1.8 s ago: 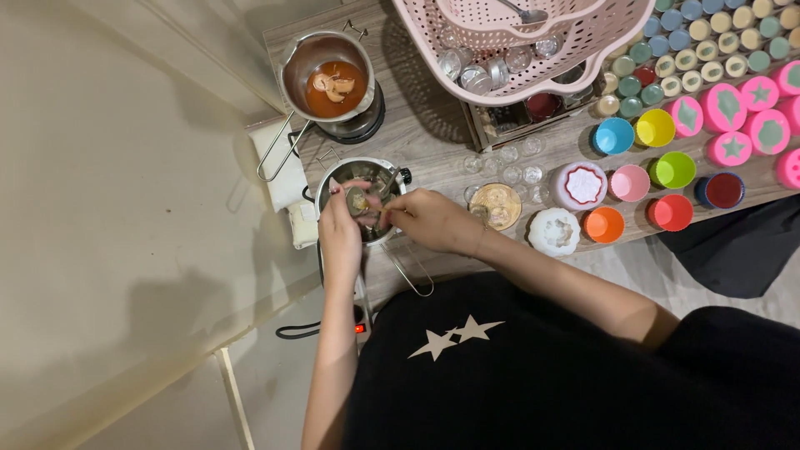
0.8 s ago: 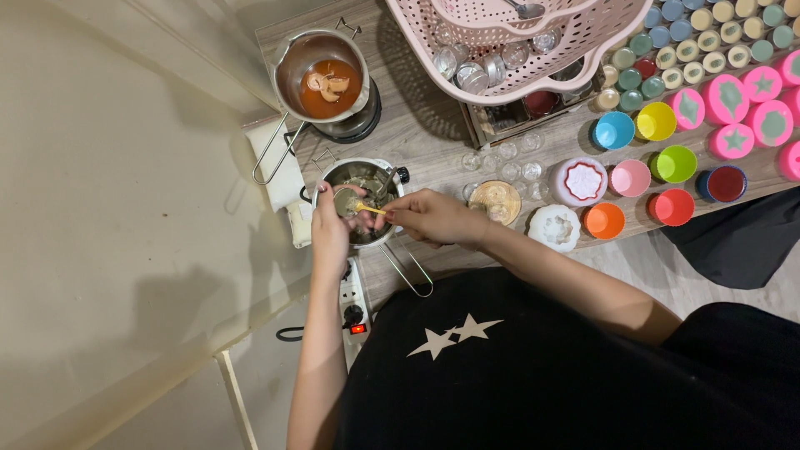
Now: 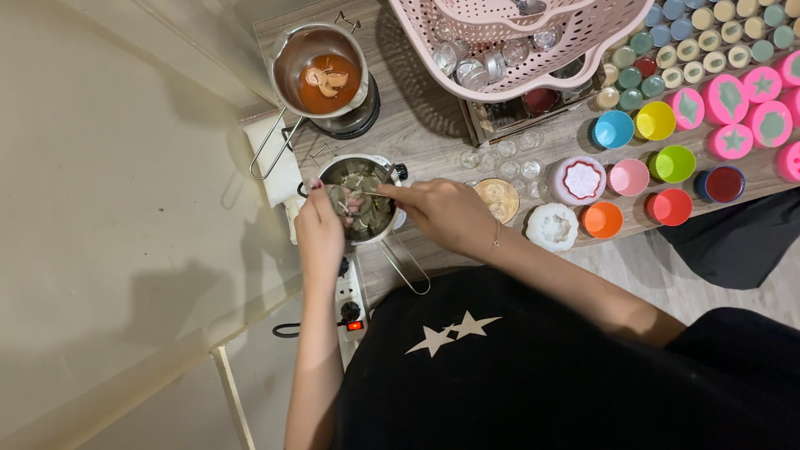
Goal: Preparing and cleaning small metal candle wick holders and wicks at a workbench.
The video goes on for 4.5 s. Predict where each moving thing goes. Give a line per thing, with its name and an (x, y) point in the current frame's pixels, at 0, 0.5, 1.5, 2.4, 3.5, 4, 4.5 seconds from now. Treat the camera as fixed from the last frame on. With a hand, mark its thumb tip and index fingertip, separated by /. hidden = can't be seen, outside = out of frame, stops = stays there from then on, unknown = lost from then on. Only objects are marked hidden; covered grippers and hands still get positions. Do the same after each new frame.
gold spoon with white handle: (372, 193) (362, 186) (406, 191) (419, 188) (401, 185) (391, 184) (394, 188)
small metal tealight cup: hidden hidden hidden hidden outside (311, 193) (301, 209)
left hand: (315, 182)/(347, 196) (336, 175)/(353, 196) (315, 175)/(341, 169) outside outside (286, 199)/(304, 177) (282, 209)/(308, 183)
right hand: (402, 209)/(382, 188) (398, 196)/(370, 180) (422, 204)/(409, 193) (433, 196)/(414, 188) (417, 190)/(401, 183) (414, 195)/(402, 186) (416, 196)/(412, 188)

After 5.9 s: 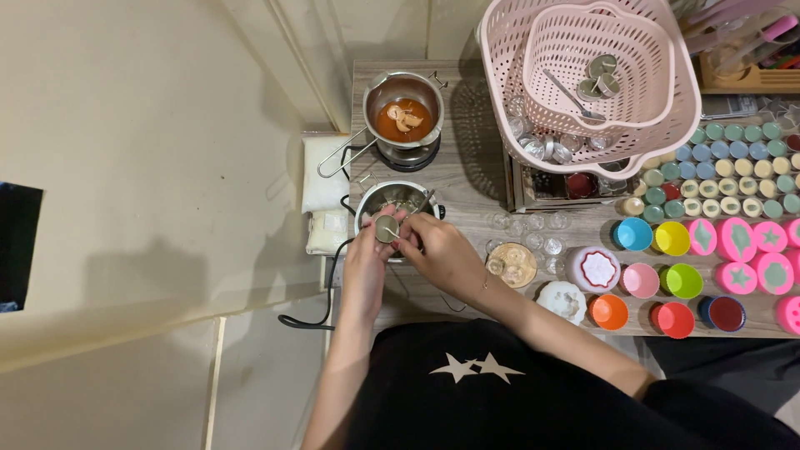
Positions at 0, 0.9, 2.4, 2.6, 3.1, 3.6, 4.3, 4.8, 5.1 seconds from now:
small metal tealight cup: (386, 229) hidden (401, 221) (402, 222) (395, 209) (407, 216) (415, 213) (339, 231) (336, 230)
left hand: (367, 222)/(391, 208) (394, 211)/(412, 226) (387, 208)/(404, 215) (386, 206)/(403, 212) (376, 195)/(406, 189) (409, 218)/(417, 194) (406, 220)/(419, 201) (319, 221)/(349, 208) (315, 221)/(341, 211)
right hand: (397, 243)/(405, 238) (407, 239)/(411, 240) (409, 226)/(416, 235) (411, 224)/(416, 233) (397, 220)/(404, 222) (419, 222)/(420, 232) (420, 219)/(422, 234) (430, 224)/(447, 200) (434, 229)/(439, 214)

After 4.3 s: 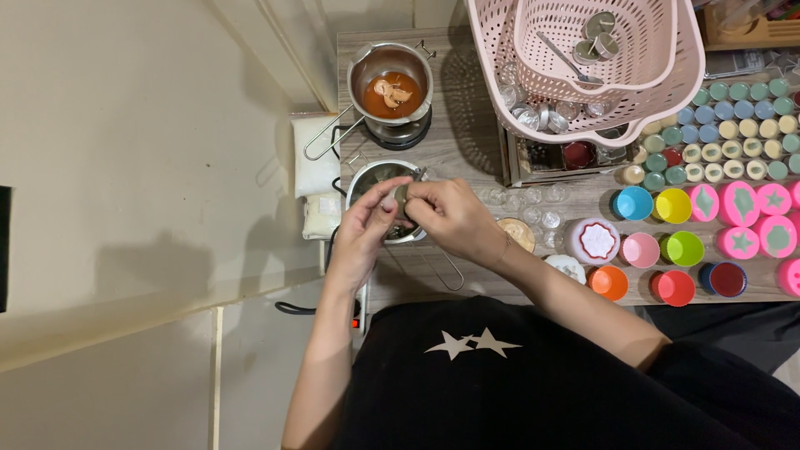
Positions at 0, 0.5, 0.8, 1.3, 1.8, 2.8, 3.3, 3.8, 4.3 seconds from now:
gold spoon with white handle: hidden (416, 204) (416, 204) (415, 194) (428, 198) (408, 219) (394, 219) stops
small metal tealight cup: (402, 196) (327, 218) (324, 217) (328, 222) (346, 219) (364, 214) (366, 219) stops
left hand: (394, 204)/(408, 183) (306, 209)/(336, 194) (302, 209)/(328, 196) (306, 207)/(340, 201) (323, 208)/(359, 209) (347, 204)/(377, 205) (349, 205)/(371, 208) (352, 208)/(370, 212) (359, 209)/(378, 220)
right hand: (407, 202)/(412, 218) (422, 206)/(439, 179) (427, 210)/(432, 194) (439, 209)/(427, 199) (450, 207)/(443, 204) (415, 223)/(410, 223) (411, 222)/(406, 224) (405, 220)/(403, 224) (403, 217)/(407, 231)

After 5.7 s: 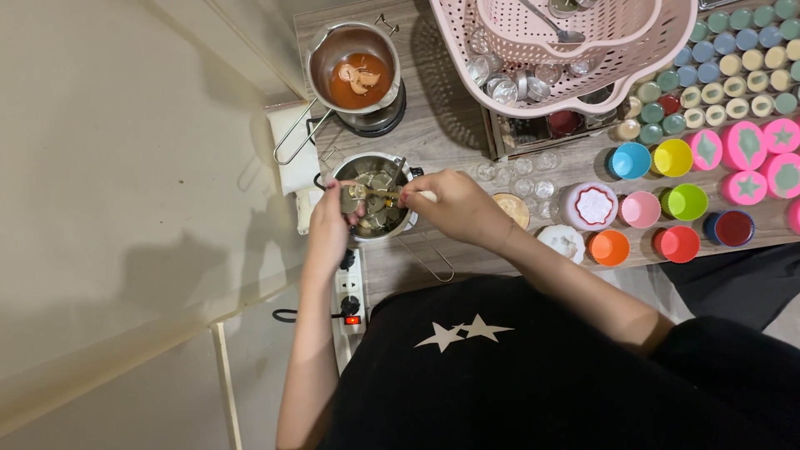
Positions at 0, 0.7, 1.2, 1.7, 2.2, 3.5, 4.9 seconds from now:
left hand: (329, 182)/(358, 194) (343, 185)/(379, 182) (353, 188)/(367, 201) (352, 187)/(378, 202) (337, 182)/(371, 199) (348, 184)/(375, 202) (341, 175)/(380, 191)
right hand: (404, 198)/(401, 200) (414, 204)/(397, 188) (415, 199)/(384, 185) (422, 194)/(394, 182) (414, 211)/(404, 206) (404, 220)/(399, 215) (407, 209)/(389, 193)

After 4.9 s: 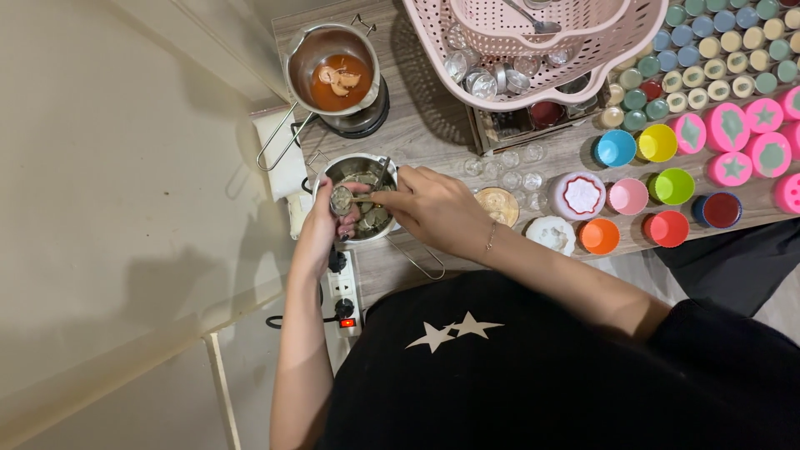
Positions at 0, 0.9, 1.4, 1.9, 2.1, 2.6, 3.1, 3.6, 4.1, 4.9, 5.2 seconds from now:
gold spoon with white handle: (365, 198) (392, 198) (399, 191) (397, 193) (391, 190) (358, 200) (366, 192) (366, 194) (370, 201) (390, 206) (395, 210)
small metal tealight cup: (340, 200) (338, 207) (331, 212) (338, 203) (343, 200) (348, 204) (343, 198) (343, 204) (350, 199) (354, 198) (431, 117)
left hand: (326, 179)/(367, 193) (325, 188)/(354, 207) (318, 195)/(355, 211) (319, 194)/(355, 193) (324, 195)/(351, 190) (329, 201)/(351, 185) (327, 202)/(344, 178) (326, 207)/(343, 186) (344, 206)/(347, 184) (355, 213)/(334, 170) (430, 137)/(411, 79)
right hand: (392, 210)/(373, 195) (414, 208)/(403, 198) (412, 203)/(408, 190) (409, 200)/(405, 189) (405, 199)/(400, 191) (386, 211)/(371, 198) (383, 202)/(375, 192) (389, 206)/(375, 195) (387, 211)/(378, 199) (406, 220)/(393, 205) (402, 225)/(395, 190)

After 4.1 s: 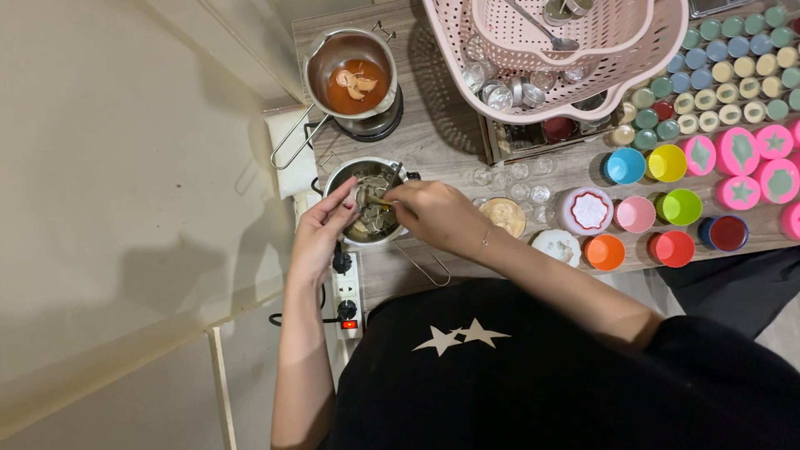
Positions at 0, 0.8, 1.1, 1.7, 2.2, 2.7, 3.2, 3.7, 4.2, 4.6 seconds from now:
gold spoon with white handle: (380, 201) (398, 206) (402, 211) (411, 220) (402, 205) (377, 201) (353, 222) (344, 232) (358, 217) (348, 240)
small metal tealight cup: (358, 198) (363, 196) (448, 121) hidden hidden hidden hidden hidden hidden hidden
left hand: (352, 204)/(355, 182) (363, 212)/(345, 168) (446, 140)/(431, 81) (367, 52)/(470, 41) (247, 195)/(269, 159) (271, 218)/(306, 191) (261, 239)/(249, 173) (278, 253)/(235, 177) (270, 251)/(235, 174) (253, 278)/(226, 166)
right hand: (396, 212)/(388, 199) (413, 222)/(400, 206) (409, 226)/(403, 191) (415, 229)/(413, 212) (415, 214)/(400, 194) (411, 216)/(388, 202) (401, 244)/(366, 220) (396, 251)/(362, 227) (404, 238)/(372, 215) (399, 260)/(368, 237)

